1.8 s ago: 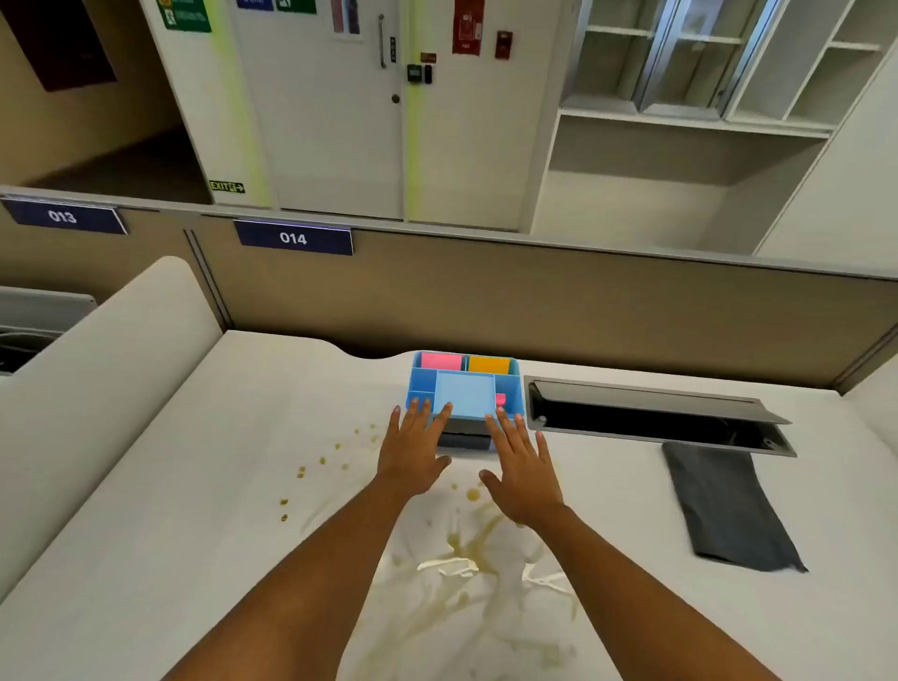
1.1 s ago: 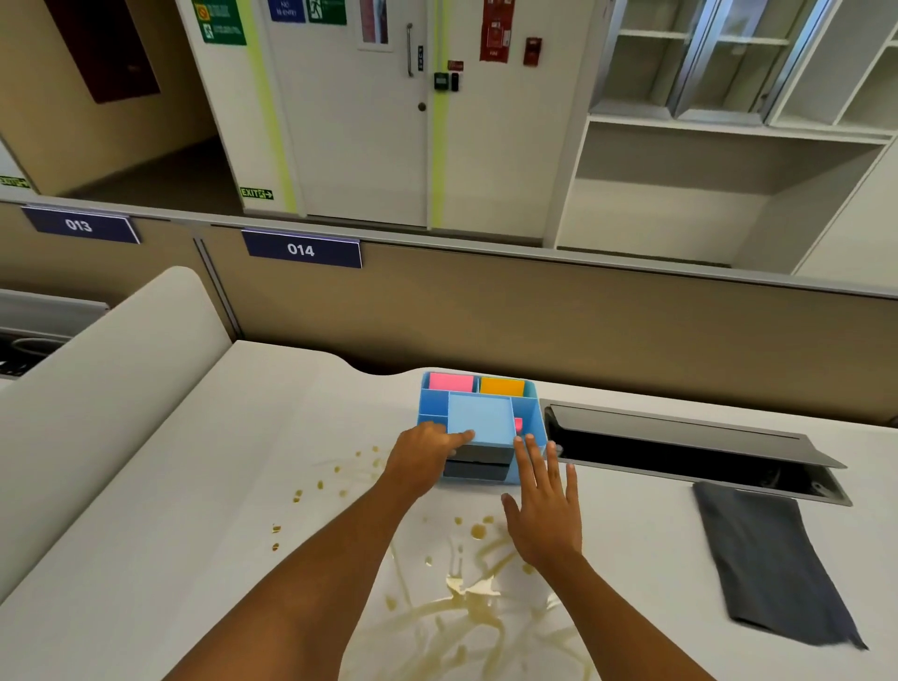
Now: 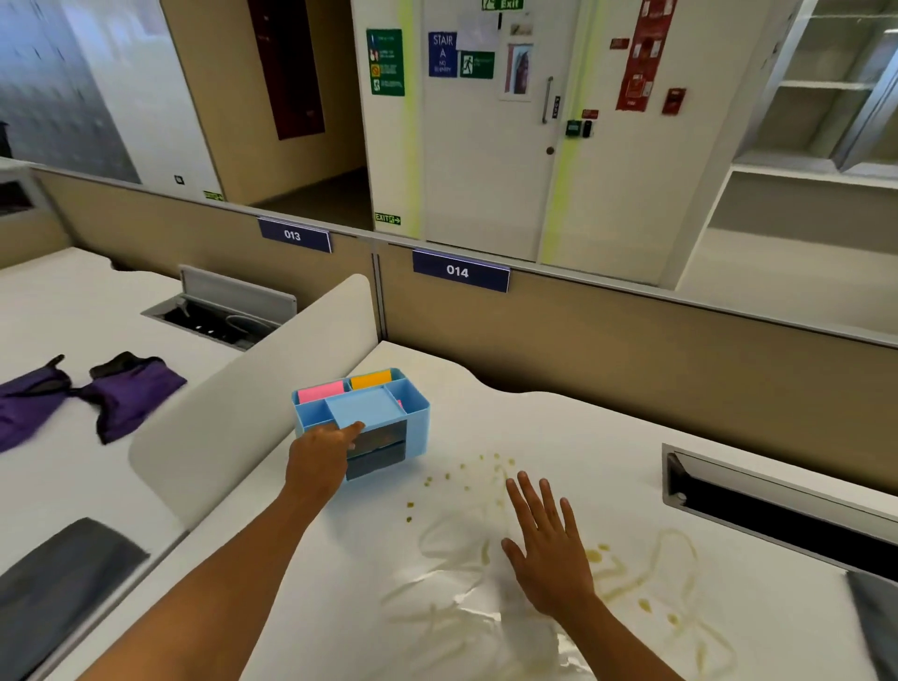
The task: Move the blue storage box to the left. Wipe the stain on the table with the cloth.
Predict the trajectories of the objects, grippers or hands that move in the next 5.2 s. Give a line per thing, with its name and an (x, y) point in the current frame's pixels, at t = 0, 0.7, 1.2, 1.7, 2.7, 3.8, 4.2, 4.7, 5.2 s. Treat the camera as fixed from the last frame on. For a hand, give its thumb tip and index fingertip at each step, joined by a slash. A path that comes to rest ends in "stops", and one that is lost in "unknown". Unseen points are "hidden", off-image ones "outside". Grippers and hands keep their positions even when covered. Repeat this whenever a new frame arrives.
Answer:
blue storage box: (363, 421) (318, 454) (340, 466) stops
dark gray cloth: (877, 622) (877, 622) (877, 622) (877, 622) outside outside outside outside outside
left hand: (344, 460)/(351, 431) (311, 496)/(310, 459) (455, 494)/(439, 445) (605, 571)/(593, 509) (675, 610)/(656, 544) (699, 655)/(685, 587) outside/(653, 627) outside/(628, 611) (643, 666)/(622, 595)
right hand: (502, 529)/(514, 480) (475, 545)/(483, 492) (516, 549)/(530, 496) (636, 584)/(661, 535) outside outside outside outside (746, 632)/(761, 616)

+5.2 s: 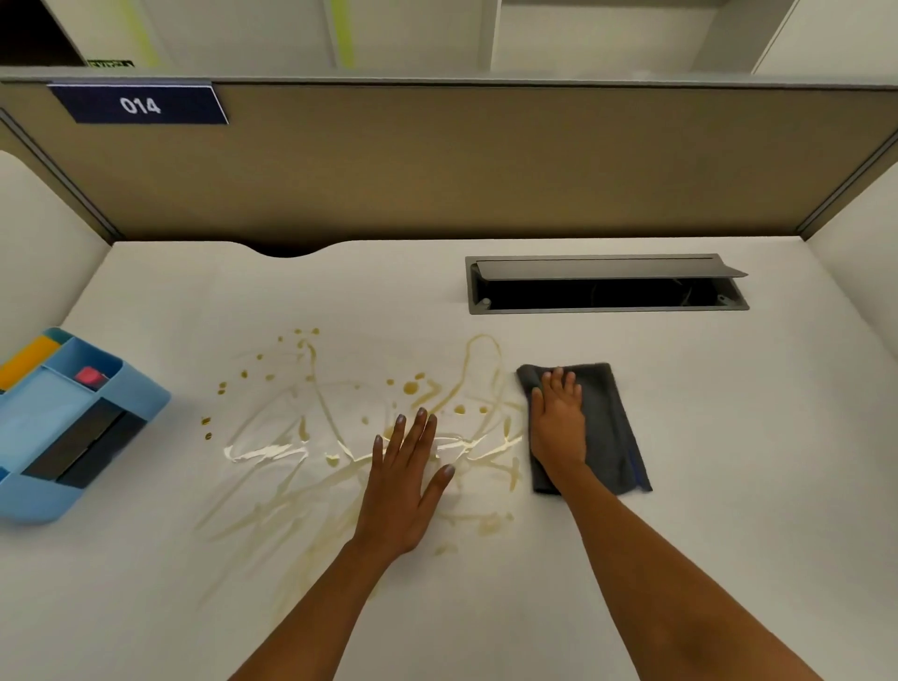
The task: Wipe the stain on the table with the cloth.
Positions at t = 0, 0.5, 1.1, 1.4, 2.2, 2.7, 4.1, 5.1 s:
dark gray cloth: (584, 428) (547, 511) (515, 364) (483, 422) (456, 414) (523, 479) (347, 616) (299, 628)
left hand: (447, 464)/(428, 413) (429, 440)/(410, 397) (419, 445)/(402, 402) (406, 437)/(390, 396) (381, 460)/(367, 418) (368, 499)/(357, 450) (189, 576)/(178, 522) (49, 666)/(44, 610)
right hand: (540, 393)/(552, 375) (504, 554)/(486, 516) (465, 352)/(466, 337) (434, 444)/(425, 419) (408, 421)/(407, 398) (484, 486)/(474, 456) (340, 663)/(313, 632) (284, 654)/(265, 619)

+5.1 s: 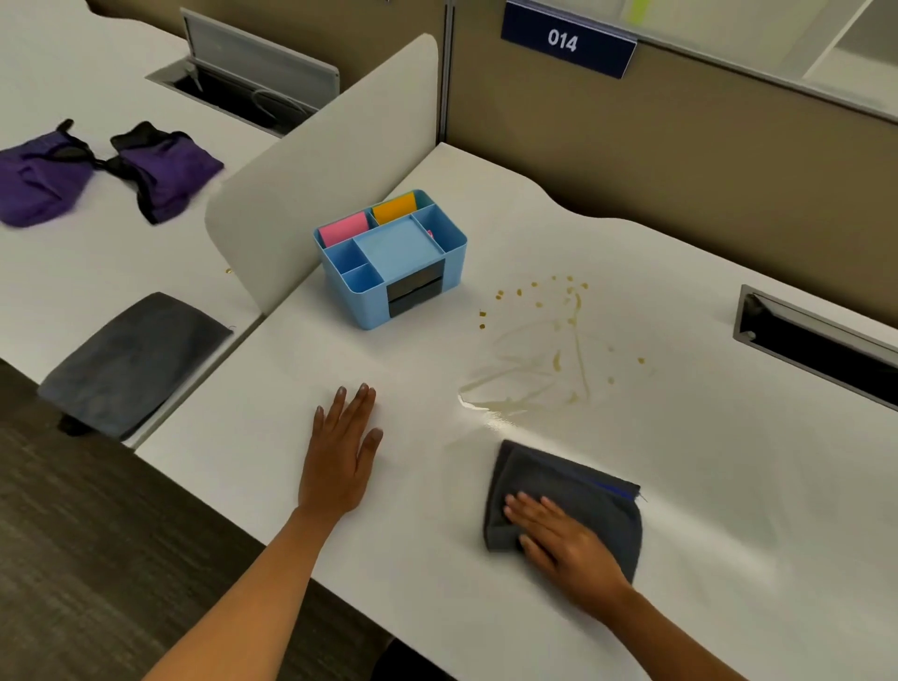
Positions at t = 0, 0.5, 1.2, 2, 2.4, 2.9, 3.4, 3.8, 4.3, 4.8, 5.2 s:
dark gray cloth: (564, 508) (514, 521) (498, 438) (473, 489) (625, 460) (602, 467) (669, 385) (590, 432) (642, 315) (592, 297) (613, 427)
left hand: (378, 427)/(369, 388) (377, 428)/(369, 389) (396, 380)/(388, 352) (397, 382)/(392, 354) (434, 381)/(427, 351) (458, 361)/(451, 334) (460, 360)/(452, 332) (450, 346)/(444, 319) (455, 343)/(444, 316) stops
right hand: (516, 521)/(504, 487) (463, 561)/(451, 529) (445, 460)/(440, 432) (429, 530)/(418, 502) (569, 448)/(567, 427) (556, 485)/(545, 461) (613, 358)/(617, 344) (551, 451)/(540, 430) (604, 292)/(607, 283) (549, 304)/(547, 288) (572, 450)/(561, 423)

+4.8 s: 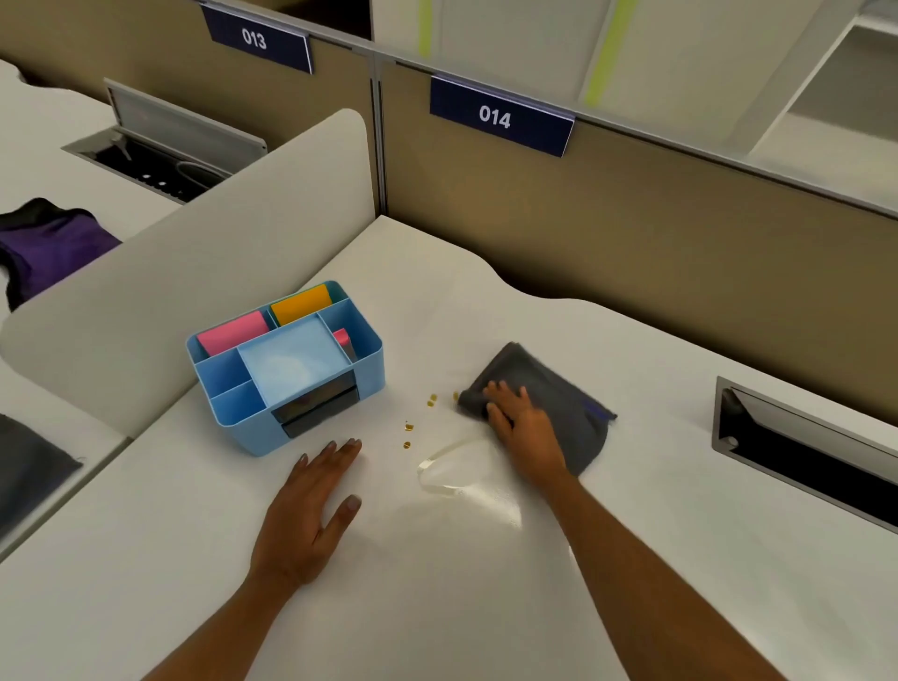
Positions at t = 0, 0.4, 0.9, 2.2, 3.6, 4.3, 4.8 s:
dark gray cloth: (540, 403) (564, 598) (552, 517) (516, 578) (562, 586) outside outside
left hand: (354, 489)/(353, 442) (357, 491)/(355, 442) (360, 495)/(355, 445) (359, 496)/(355, 445) (354, 497)/(351, 442) (263, 523)/(285, 492) (329, 567)/(341, 510)
right hand: (489, 413)/(488, 390) (513, 627)/(499, 586) (496, 495)/(498, 463) (471, 566)/(458, 534) (526, 567)/(512, 536) outside/(308, 678) outside/(392, 638)

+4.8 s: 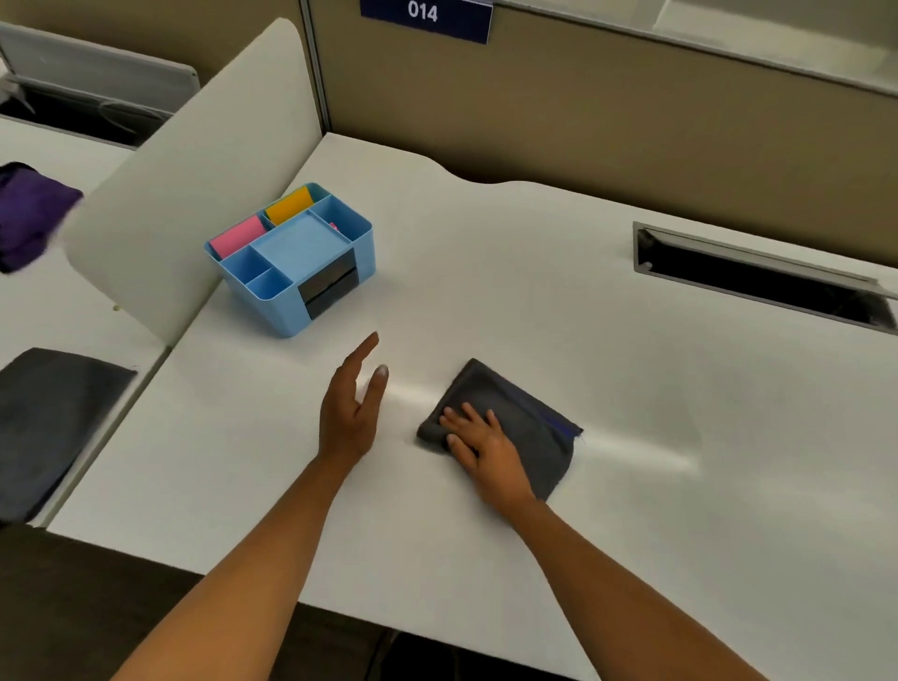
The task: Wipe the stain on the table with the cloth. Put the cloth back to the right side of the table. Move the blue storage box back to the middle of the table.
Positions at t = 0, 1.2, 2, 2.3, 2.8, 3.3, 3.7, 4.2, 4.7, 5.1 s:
dark gray cloth: (502, 427) (673, 541) outside outside (837, 377) (840, 367) stops
left hand: (385, 366)/(380, 336) (576, 475)/(595, 444) (743, 392)/(755, 373) (796, 357)/(801, 343) (761, 343)/(762, 335) (762, 336)/(763, 329) (695, 322)/(693, 304) (522, 294)/(495, 260) (342, 301)/(314, 250) (307, 299)/(304, 252)
right hand: (444, 443)/(435, 424) (667, 524)/(641, 526) outside outside (796, 369)/(815, 350) (799, 359)/(816, 340) (701, 337)/(718, 305) (530, 299)/(535, 256) (393, 286)/(376, 228) (382, 274)/(360, 231)

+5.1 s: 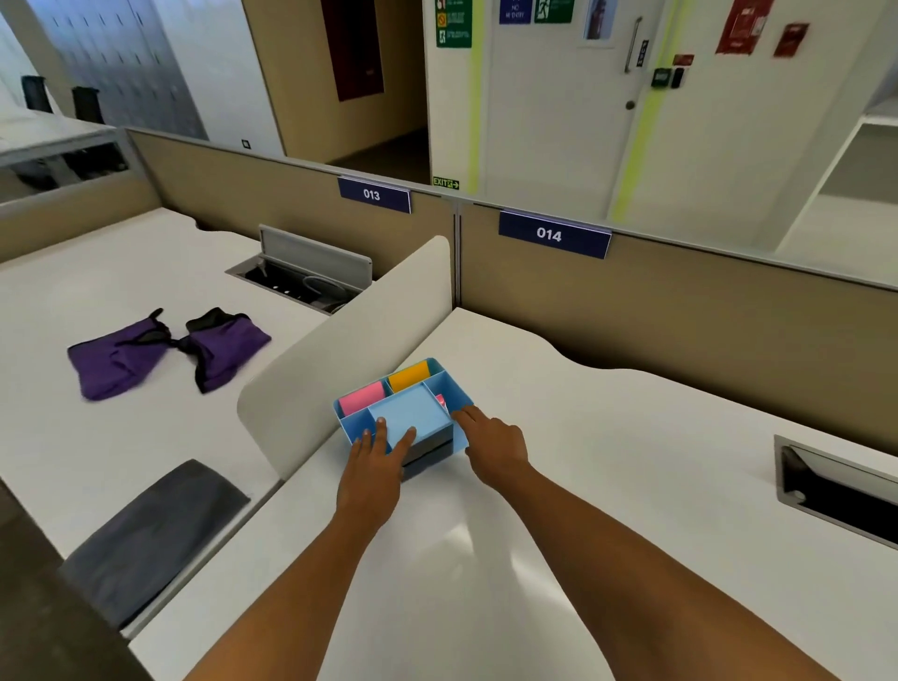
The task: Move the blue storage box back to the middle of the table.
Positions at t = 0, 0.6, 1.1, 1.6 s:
blue storage box: (404, 417) (491, 414) (649, 419) (671, 434)
left hand: (400, 466)/(408, 422) (471, 436)/(487, 408) (643, 434)/(662, 407) (672, 447)/(692, 423)
right hand: (473, 454)/(461, 410) (537, 444)/(538, 419) (720, 464)/(719, 442) (745, 481)/(752, 457)

